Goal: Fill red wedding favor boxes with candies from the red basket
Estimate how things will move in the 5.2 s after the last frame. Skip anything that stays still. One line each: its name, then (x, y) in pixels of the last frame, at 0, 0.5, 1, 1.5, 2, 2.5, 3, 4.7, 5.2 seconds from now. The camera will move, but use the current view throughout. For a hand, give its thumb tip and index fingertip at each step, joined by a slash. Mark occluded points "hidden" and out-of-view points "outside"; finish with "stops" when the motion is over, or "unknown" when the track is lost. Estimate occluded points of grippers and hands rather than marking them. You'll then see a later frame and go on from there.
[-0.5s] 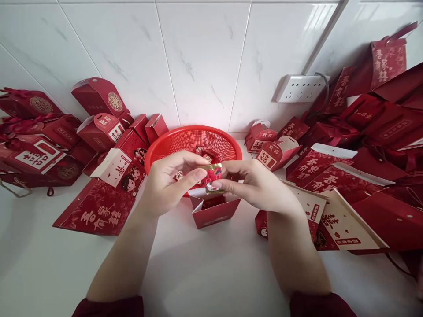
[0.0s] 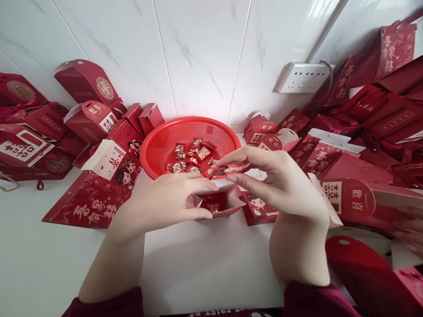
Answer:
red favor box with round emblem: (218, 203) (218, 216) (220, 217) (212, 209) (217, 224) (180, 260) (83, 110) hidden hidden
red and gold wrapped candies: (228, 169) (229, 224) (218, 215) hidden hidden hidden hidden hidden hidden
left hand: (215, 214)/(222, 194) (218, 233)/(215, 219) (212, 224)/(208, 217) (200, 192)/(208, 197) (205, 217)/(205, 215) (158, 240)/(161, 249) (42, 92)/(60, 111) unknown
right hand: (232, 176)/(219, 167) (231, 226)/(220, 226) (231, 212)/(212, 224) (226, 196)/(216, 188) (221, 205)/(218, 220) (193, 217)/(183, 224) (196, 194)/(197, 196) unknown

